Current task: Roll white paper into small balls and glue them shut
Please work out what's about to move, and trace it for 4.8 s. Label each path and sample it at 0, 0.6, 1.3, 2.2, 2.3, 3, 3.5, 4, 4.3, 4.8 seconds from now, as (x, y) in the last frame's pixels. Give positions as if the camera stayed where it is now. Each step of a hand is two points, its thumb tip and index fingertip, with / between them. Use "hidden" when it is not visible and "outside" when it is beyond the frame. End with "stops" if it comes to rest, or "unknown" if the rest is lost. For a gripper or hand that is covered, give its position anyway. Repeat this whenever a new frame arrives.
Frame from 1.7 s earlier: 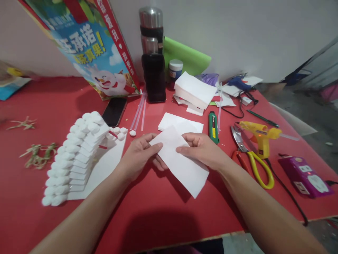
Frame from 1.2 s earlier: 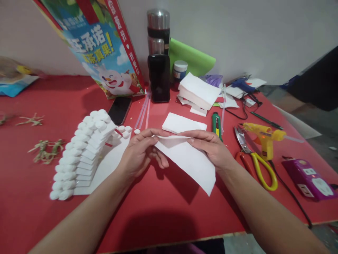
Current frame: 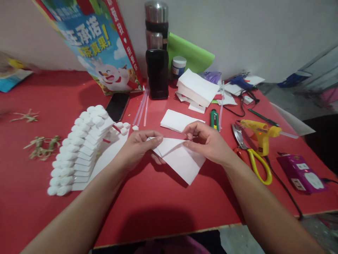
white tissue paper sheet: (182, 158) (184, 160) (180, 159) (187, 154) (186, 154) (186, 156) (185, 151) (185, 162) (184, 155) (181, 152)
left hand: (166, 139)/(164, 142) (170, 140)/(166, 145) (171, 141)/(168, 147) (163, 138)/(166, 140) (167, 141)/(170, 138) (169, 143)/(170, 141) (164, 139)/(166, 134) (172, 146)/(172, 142) (168, 143)/(169, 140) (166, 139)/(165, 138)
right hand: (183, 144)/(184, 137) (189, 137)/(188, 133) (176, 149)/(175, 145) (189, 145)/(183, 142) (189, 144)/(184, 142) (181, 149)/(174, 140) (189, 145)/(178, 141) (177, 153)/(170, 155) (181, 149)/(170, 140) (186, 148)/(167, 141)

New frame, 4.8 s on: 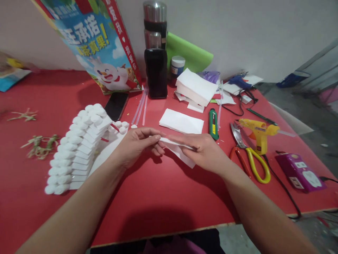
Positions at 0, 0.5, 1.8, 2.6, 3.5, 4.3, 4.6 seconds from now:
white tissue paper sheet: (180, 150) (196, 172) (174, 145) (172, 144) (170, 144) (187, 162) (187, 160)
left hand: (164, 137)/(164, 137) (168, 147)/(167, 148) (170, 144)/(170, 144) (171, 144)/(170, 142) (170, 144)/(162, 152) (171, 143)/(170, 148) (170, 145)/(174, 144)
right hand: (184, 146)/(166, 139) (191, 128)/(179, 129) (176, 149)/(186, 158) (175, 148)/(185, 157) (174, 147)/(173, 149) (171, 141)/(176, 150) (172, 139)/(174, 146)

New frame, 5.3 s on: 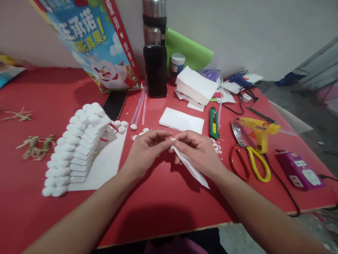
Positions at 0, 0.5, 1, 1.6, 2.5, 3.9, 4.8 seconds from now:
white tissue paper sheet: (189, 164) (192, 172) (189, 161) (194, 168) (187, 167) stops
left hand: (175, 141)/(172, 139) (172, 143)/(176, 145) (170, 141)/(172, 144) (170, 145)/(173, 148) (170, 146)/(173, 149) (174, 143)/(173, 147) (173, 142)/(170, 145)

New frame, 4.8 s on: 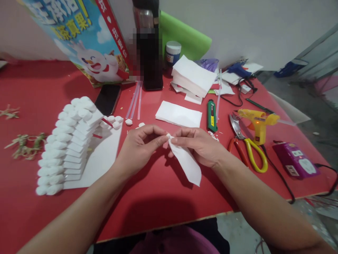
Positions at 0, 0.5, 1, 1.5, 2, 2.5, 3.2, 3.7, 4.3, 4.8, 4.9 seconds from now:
white tissue paper sheet: (186, 160) (186, 158) (180, 159) (183, 157) (184, 156) (188, 164) (191, 156) (187, 150) (184, 154) (183, 160) (183, 160)
left hand: (169, 137)/(167, 139) (167, 134)/(166, 138) (165, 138)/(172, 137) (171, 137)/(169, 138) (171, 138)/(173, 142) (168, 139)/(171, 139) (170, 137)/(172, 138) (171, 135)/(169, 136) (169, 137)/(174, 135) stops
right hand: (169, 140)/(173, 141) (167, 135)/(173, 139) (169, 135)/(170, 138) (170, 138)/(170, 140) (172, 138)/(171, 141) (179, 121)/(165, 134) (171, 144)/(167, 133) (169, 136)/(171, 139) (173, 136)/(172, 140) (172, 137)/(172, 146) (172, 137)/(172, 146)

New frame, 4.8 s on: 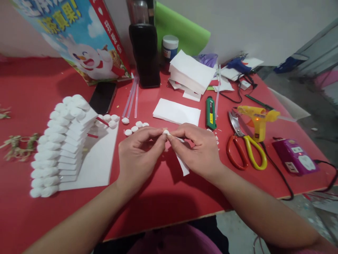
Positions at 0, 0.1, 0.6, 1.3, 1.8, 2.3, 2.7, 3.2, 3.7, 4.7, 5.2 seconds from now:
white tissue paper sheet: (181, 159) (181, 160) (186, 152) (181, 153) (172, 157) (185, 151) (178, 136) (168, 142) (174, 136) (169, 142) (167, 139)
left hand: (166, 135)/(169, 134) (165, 135)/(170, 135) (171, 139)/(173, 135) (169, 137)/(173, 138) (163, 134)/(168, 135) (163, 133)/(166, 132) (166, 134)/(168, 134) (170, 145)/(166, 139) (168, 135)/(171, 134) (171, 144)/(169, 142) (174, 143)/(166, 141)
right hand: (170, 136)/(170, 145) (170, 136)/(170, 145) (172, 138)/(171, 145) (170, 136)/(172, 140) (179, 114)/(165, 133) (166, 131)/(161, 137) (168, 134)/(173, 140) (172, 145)/(169, 149) (169, 136)/(169, 140) (172, 143)/(170, 149) (171, 145)/(170, 146)

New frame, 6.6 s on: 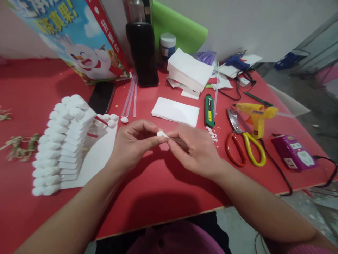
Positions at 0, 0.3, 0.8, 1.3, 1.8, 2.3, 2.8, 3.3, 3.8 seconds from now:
white tissue paper sheet: (163, 135) (164, 145) (168, 135) (167, 135) (171, 135) (169, 138) (172, 135) (166, 140) (170, 131)
left hand: (169, 141)/(158, 134) (172, 155)/(156, 143) (169, 141)/(162, 138) (166, 137)/(168, 135) (167, 136)/(164, 134) (169, 140)/(168, 137) (171, 137)/(165, 135) (174, 146)/(169, 132) (167, 133)/(176, 125)
right hand: (169, 140)/(166, 143) (168, 148)/(169, 152) (168, 138)/(168, 144) (165, 138)/(166, 142) (169, 137)/(169, 140) (170, 139)/(169, 144) (169, 135)/(171, 139) (168, 142)/(167, 145) (166, 132)/(165, 132)

